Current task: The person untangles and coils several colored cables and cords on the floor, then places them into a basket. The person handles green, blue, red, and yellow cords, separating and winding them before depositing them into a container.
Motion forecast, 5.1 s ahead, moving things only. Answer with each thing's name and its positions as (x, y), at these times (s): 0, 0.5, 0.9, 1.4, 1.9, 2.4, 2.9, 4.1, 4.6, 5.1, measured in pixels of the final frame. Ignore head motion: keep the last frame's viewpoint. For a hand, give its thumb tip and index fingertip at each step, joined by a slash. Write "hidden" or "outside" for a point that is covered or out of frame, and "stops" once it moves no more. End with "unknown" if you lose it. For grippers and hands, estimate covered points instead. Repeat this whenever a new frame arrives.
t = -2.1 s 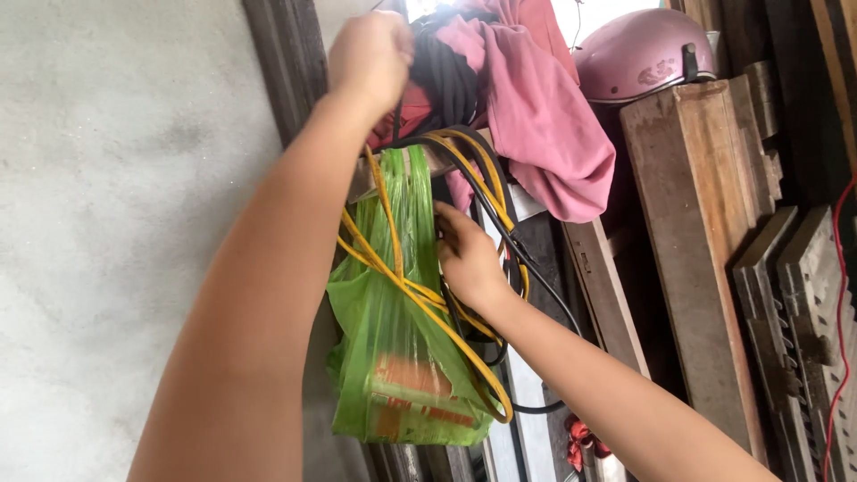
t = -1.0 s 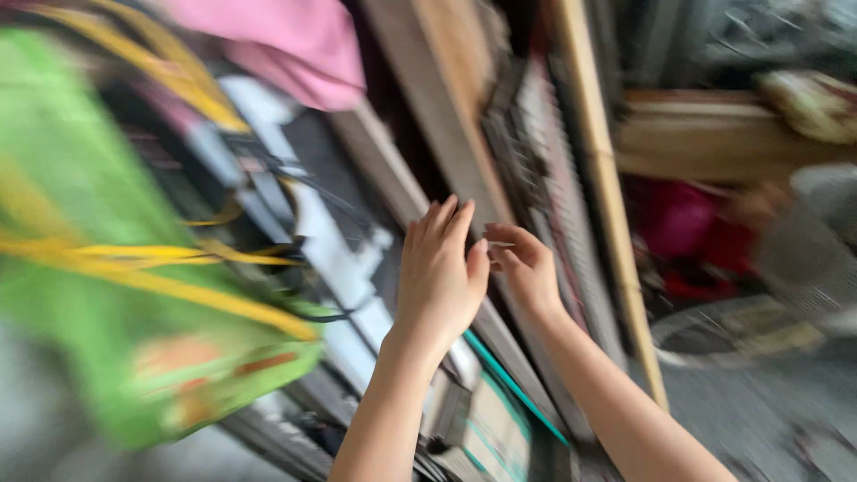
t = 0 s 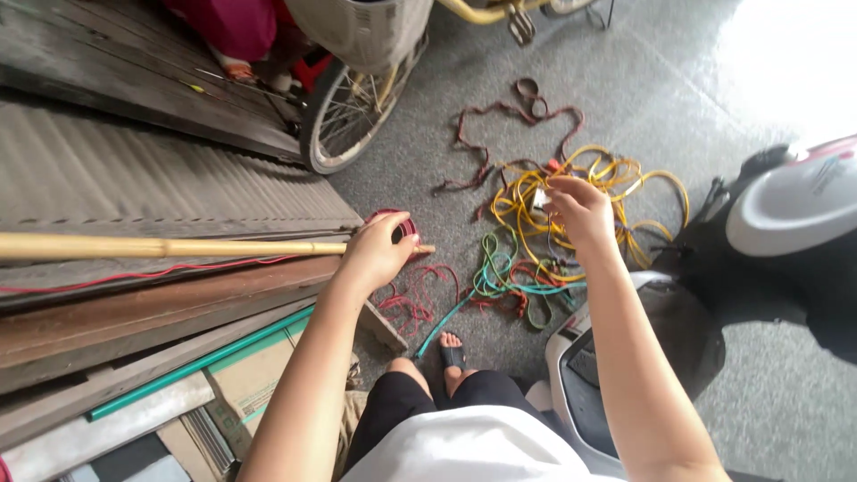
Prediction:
thin red cord: (420, 297) (420, 297) (420, 297) (413, 283) (442, 276) (436, 231) (390, 206) (370, 174) (339, 174) (317, 156)
left hand: (413, 241)/(406, 219) (416, 288)/(412, 284) (400, 308)/(398, 308) (403, 301)/(401, 300) (414, 298)/(412, 294) (443, 283)/(443, 252) (418, 214)/(390, 160) (315, 112)/(321, 92) (258, 170)/(259, 151) (161, 174)/(164, 160)
right hand: (555, 196)/(550, 182) (508, 275)/(508, 270) (450, 301)/(453, 294) (430, 282)/(430, 276) (466, 275)/(463, 265) (485, 209)/(482, 183) (465, 82)/(461, 33) (382, 206)/(366, 114) (452, 75)/(430, 38) (606, 40)/(600, 21)

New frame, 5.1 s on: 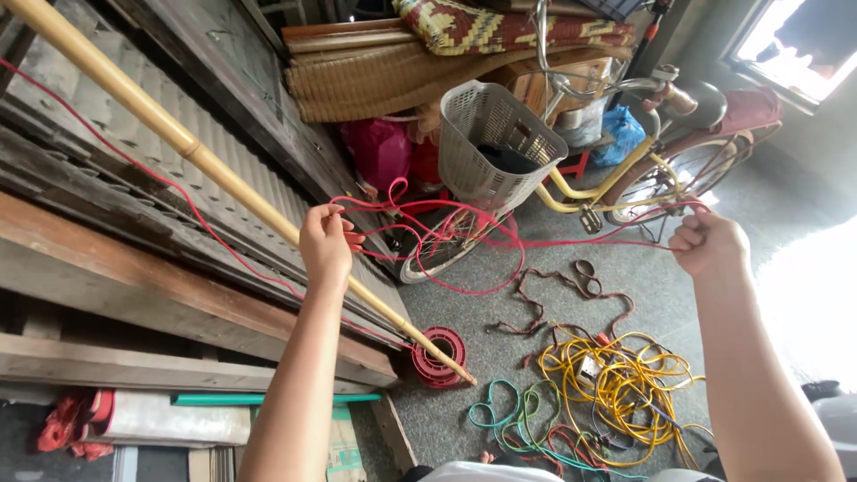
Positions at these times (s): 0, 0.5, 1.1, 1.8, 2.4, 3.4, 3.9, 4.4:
thin red cord: (445, 238) (451, 256) (473, 226) (425, 249) (456, 250) (447, 262) (429, 239) (398, 212)
left hand: (336, 217)/(342, 209) (414, 186)/(420, 180) (479, 254)/(443, 207) (351, 238)/(356, 236) (421, 211)/(433, 202) (485, 262)/(441, 227) (403, 263)/(368, 228) (348, 214)/(348, 192)
right hand: (699, 212)/(694, 197) (546, 280)/(538, 224) (503, 200)/(497, 193) (692, 205)/(692, 186) (512, 267)/(517, 235) (474, 247)/(475, 230) (575, 201)/(585, 175) (754, 201)/(761, 185)

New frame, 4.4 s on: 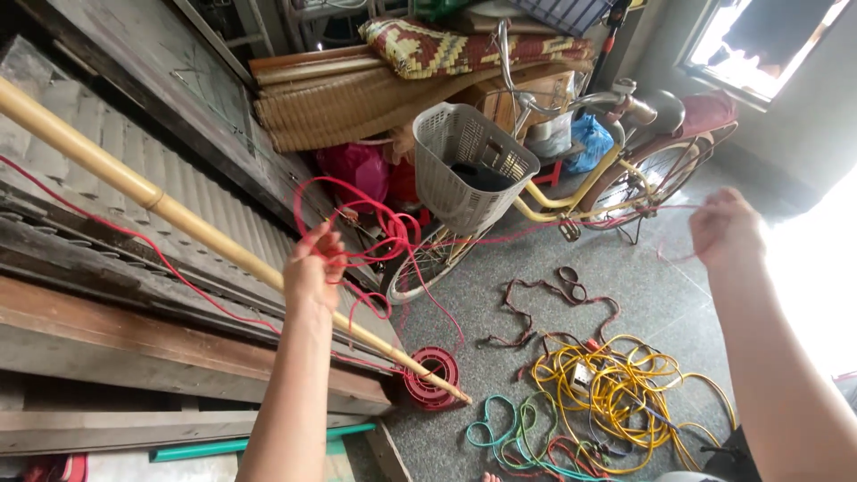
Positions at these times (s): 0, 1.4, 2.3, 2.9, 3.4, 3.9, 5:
thin red cord: (375, 241) (471, 234) (632, 237) (639, 224) (691, 220) (708, 230) (667, 247)
left hand: (325, 247)/(324, 225) (382, 252)/(384, 241) (528, 191)/(536, 200) (556, 153)/(578, 175) (665, 148)/(666, 172) (694, 196)/(683, 200) (599, 207)/(593, 213)
right hand: (716, 203)/(720, 187) (544, 165)/(538, 180) (809, 211)/(800, 217) outside (823, 233)/(804, 235) (746, 219)/(737, 211) outside

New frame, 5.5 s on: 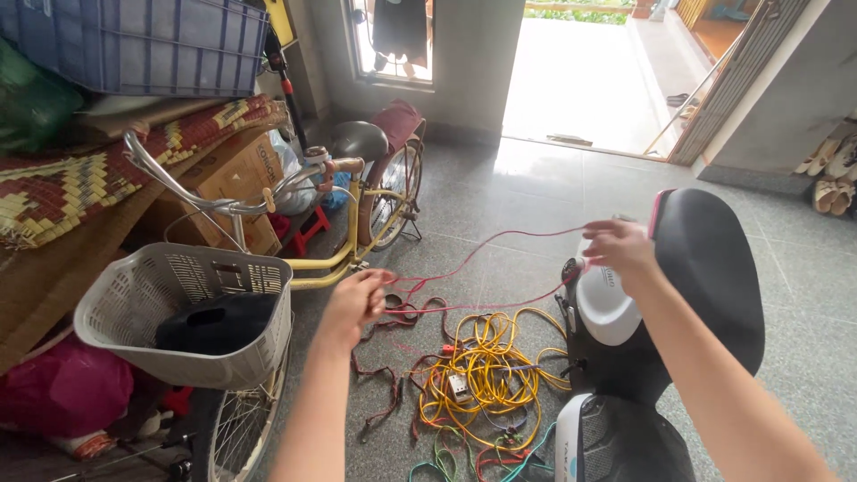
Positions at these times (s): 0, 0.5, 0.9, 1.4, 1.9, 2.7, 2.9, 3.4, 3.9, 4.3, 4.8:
thin red cord: (442, 284) (470, 260) (461, 207) (424, 179) (412, 196) (449, 186) (480, 188) (550, 185) (504, 169) (438, 158) (486, 178)
left hand: (382, 274)/(390, 273) (401, 200)/(412, 190) (449, 195)/(468, 172) (361, 125)/(373, 118) (361, 171)/(347, 162) (455, 165)/(457, 184) (483, 170)/(481, 181) (487, 148)/(492, 161) (452, 125)/(479, 115) (370, 96)/(376, 80) (481, 152)/(498, 144)
right hand: (592, 247)/(585, 227) (520, 277)/(508, 279) (503, 191)/(476, 210) (410, 127)/(402, 132) (398, 172)/(395, 176) (455, 182)/(444, 184) (483, 192)/(472, 195) (573, 181)/(566, 174) (497, 205)/(489, 207) (479, 194)/(470, 186) (494, 170)/(487, 165)

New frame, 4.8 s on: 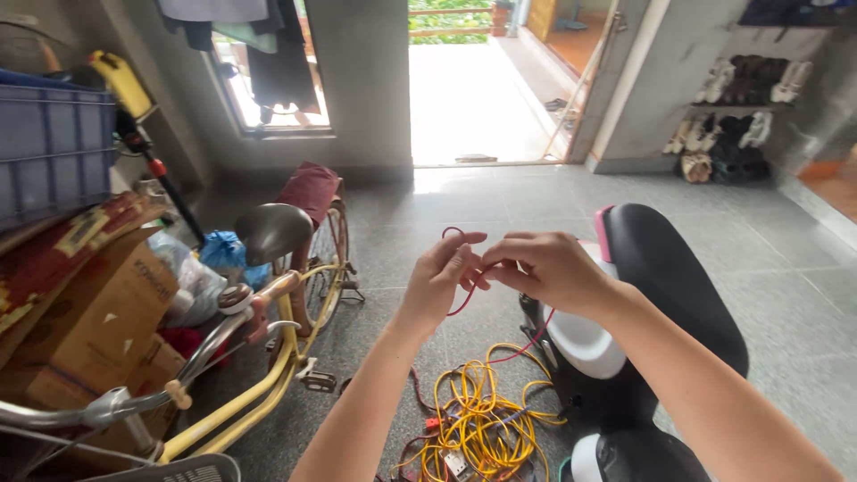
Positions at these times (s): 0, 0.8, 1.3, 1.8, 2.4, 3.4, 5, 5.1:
thin red cord: (479, 281) (571, 242) (486, 279) (488, 294) (481, 338) (487, 299) (394, 287) (410, 305)
left hand: (462, 246)/(479, 231) (495, 325)/(507, 325) (506, 324)/(505, 302) (442, 346)/(448, 349) (476, 319)/(456, 292) (419, 372)/(419, 379) (343, 317)/(354, 318) (365, 303)/(375, 298)
right hand: (492, 274)/(482, 271) (632, 156)/(609, 155) (496, 272)/(483, 284) (557, 202)/(534, 194) (477, 293)/(471, 307) (616, 197)/(592, 206) (530, 295)/(503, 293) (464, 302)/(453, 308)

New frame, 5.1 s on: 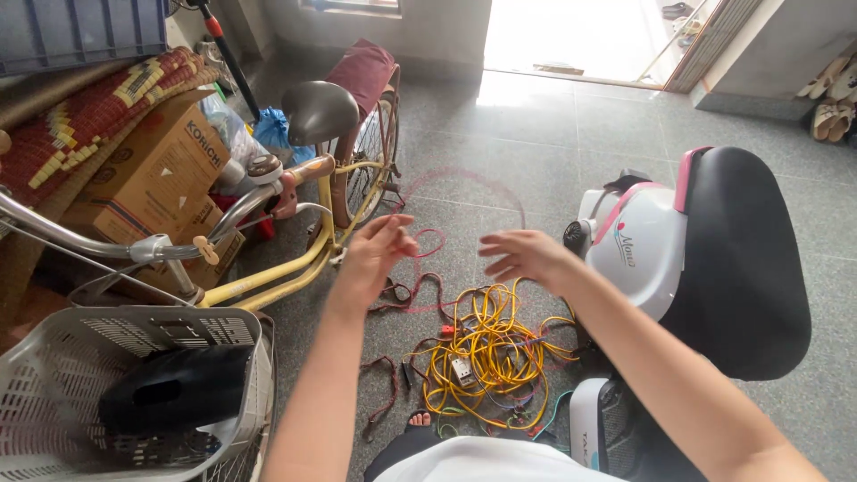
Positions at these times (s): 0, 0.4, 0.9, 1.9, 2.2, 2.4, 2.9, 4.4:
thin red cord: (442, 228) (456, 251) (474, 271) (429, 215) (421, 247) (386, 258) (440, 262) (482, 251)
left hand: (395, 218)/(406, 215) (414, 208)/(430, 207) (437, 224)/(443, 233) (375, 203)/(400, 188) (319, 181)/(333, 147) (270, 154)/(284, 140) (452, 220)/(476, 225) (458, 231)/(477, 241)
right hand: (500, 234)/(486, 238) (484, 229)/(472, 221) (490, 213)/(475, 215) (442, 244)/(441, 246) (459, 290)/(446, 282) (466, 292)/(458, 281) (492, 216)/(492, 218) (489, 207)/(478, 196)

